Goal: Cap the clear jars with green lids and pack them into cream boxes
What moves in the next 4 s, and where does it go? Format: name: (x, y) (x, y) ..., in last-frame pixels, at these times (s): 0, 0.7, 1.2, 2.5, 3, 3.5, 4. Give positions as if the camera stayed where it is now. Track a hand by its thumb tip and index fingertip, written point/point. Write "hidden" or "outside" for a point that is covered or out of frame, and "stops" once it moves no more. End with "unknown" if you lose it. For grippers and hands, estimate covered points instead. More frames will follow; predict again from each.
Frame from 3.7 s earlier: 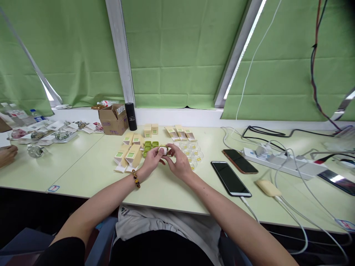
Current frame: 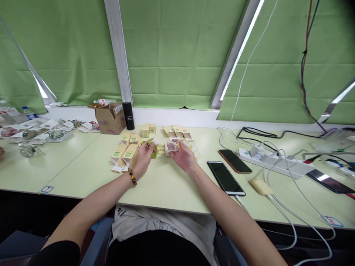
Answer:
small green jar with white cap: (151, 143) (153, 144) (159, 145) (164, 147) (164, 148) (164, 146) (162, 149)
clear plastic jar shell: (173, 146) (170, 149) (168, 149) (166, 148) (165, 149) (165, 147) (164, 150)
left hand: (155, 143)/(155, 141) (157, 147)/(155, 140) (161, 150)/(158, 140) (165, 154)/(160, 142) (164, 153)/(162, 143) (162, 151)/(161, 141) (164, 155)/(161, 141)
right hand: (180, 140)/(174, 140) (164, 152)/(168, 142) (164, 150)/(169, 142) (169, 147)/(170, 141) (170, 146)/(168, 142) (168, 149)/(169, 141) (164, 154)/(169, 141)

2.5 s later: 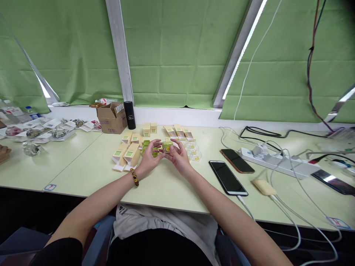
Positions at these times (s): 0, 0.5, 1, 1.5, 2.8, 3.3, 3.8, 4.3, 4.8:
small green jar with white cap: (166, 146) (165, 147) (165, 146) (163, 148) (169, 157) (167, 163) stops
clear plastic jar shell: (167, 148) (167, 148) (166, 146) (165, 149) (167, 158) (166, 165) stops
cream box with green label: (170, 131) (170, 131) (170, 131) (170, 131) (170, 131) (170, 131) (174, 132) (183, 133) (175, 135)
left hand: (166, 153)/(162, 141) (165, 152)/(163, 143) (163, 151)/(162, 140) (165, 154)/(162, 140) (158, 141)/(161, 136) (174, 138)/(174, 132) unknown
right hand: (170, 146)/(171, 140) (171, 146)/(169, 141) (170, 149)/(171, 140) (165, 153)/(170, 141) (169, 163)/(163, 154) (170, 168)/(160, 162) (172, 145)/(171, 140) (178, 137)/(179, 133) (172, 143)/(180, 130)

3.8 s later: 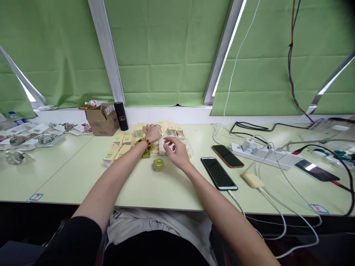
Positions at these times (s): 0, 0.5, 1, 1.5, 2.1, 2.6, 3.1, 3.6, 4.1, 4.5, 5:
cream box with green label: (165, 131) (170, 133) (162, 135) (157, 143) (151, 149) (153, 139) (152, 140) (152, 142) (153, 145) stops
right hand: (164, 145)/(163, 140) (168, 136)/(170, 132) (163, 143)/(171, 129) (159, 151)/(166, 135) (163, 155)/(158, 153) (160, 151)/(167, 136) unknown

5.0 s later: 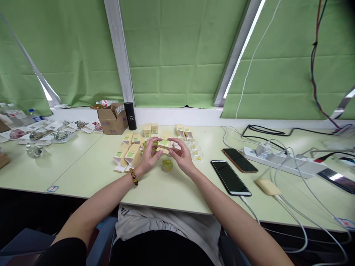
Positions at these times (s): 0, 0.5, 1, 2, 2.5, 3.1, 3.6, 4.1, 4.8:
small green jar with white cap: (167, 165) (167, 165) (167, 165) (167, 165) (167, 165) (167, 164) (178, 149) (181, 141) (166, 149)
clear plastic jar shell: (167, 166) (167, 166) (167, 166) (167, 166) (167, 166) (167, 165) (177, 150) (180, 143) (165, 151)
cream box with green label: (165, 146) (162, 146) (164, 145) (162, 136) (157, 140) (159, 149) (162, 155) (165, 159) (165, 164)
left hand: (163, 150)/(162, 141) (162, 148)/(160, 141) (163, 150)/(161, 142) (162, 147)/(159, 137) (158, 144)/(152, 136) (158, 154)/(155, 145) (162, 160)/(158, 151) (163, 161)/(162, 149) (163, 155)/(165, 149)
right hand: (168, 150)/(168, 140) (167, 152)/(167, 141) (166, 151)/(168, 141) (167, 156)/(169, 136) (172, 155)/(170, 154) (170, 167)/(168, 161) (181, 151)/(180, 145) (181, 144)/(184, 136) (170, 150)/(170, 141)

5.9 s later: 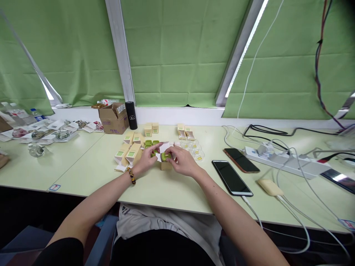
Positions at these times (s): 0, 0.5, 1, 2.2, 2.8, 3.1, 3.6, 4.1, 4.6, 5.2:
left hand: (156, 158)/(164, 143) (156, 159)/(164, 143) (156, 158)/(164, 143) (163, 155)/(160, 148) (162, 156)/(162, 150) (160, 157)/(162, 154) (159, 157)/(163, 155) (161, 159)/(163, 158) (159, 159)/(162, 162) (155, 155)/(162, 152)
right hand: (169, 159)/(167, 156) (167, 156)/(166, 158) (168, 154)/(166, 155) (169, 152)/(172, 147) (169, 154)/(169, 149) (172, 156)/(168, 153) (171, 157)/(170, 157) (171, 160)/(170, 160) (172, 162)/(170, 163) (173, 163)/(168, 156)

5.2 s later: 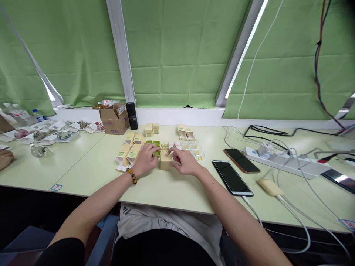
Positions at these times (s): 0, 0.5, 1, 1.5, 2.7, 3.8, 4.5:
cream box with green label: (166, 160) (167, 160) (167, 160) (166, 161) (167, 144) hidden (155, 128)
left hand: (156, 155)/(163, 152) (155, 157)/(163, 151) (155, 159)/(163, 153) (157, 158)/(160, 159) (166, 147)/(171, 137) (157, 138)/(159, 135) (163, 140)/(161, 137)
right hand: (174, 164)/(169, 156) (177, 161)/(170, 152) (177, 161)/(170, 151) (177, 158)/(171, 148) (180, 153)/(178, 147) (176, 154)/(173, 148) (174, 155)/(172, 150)

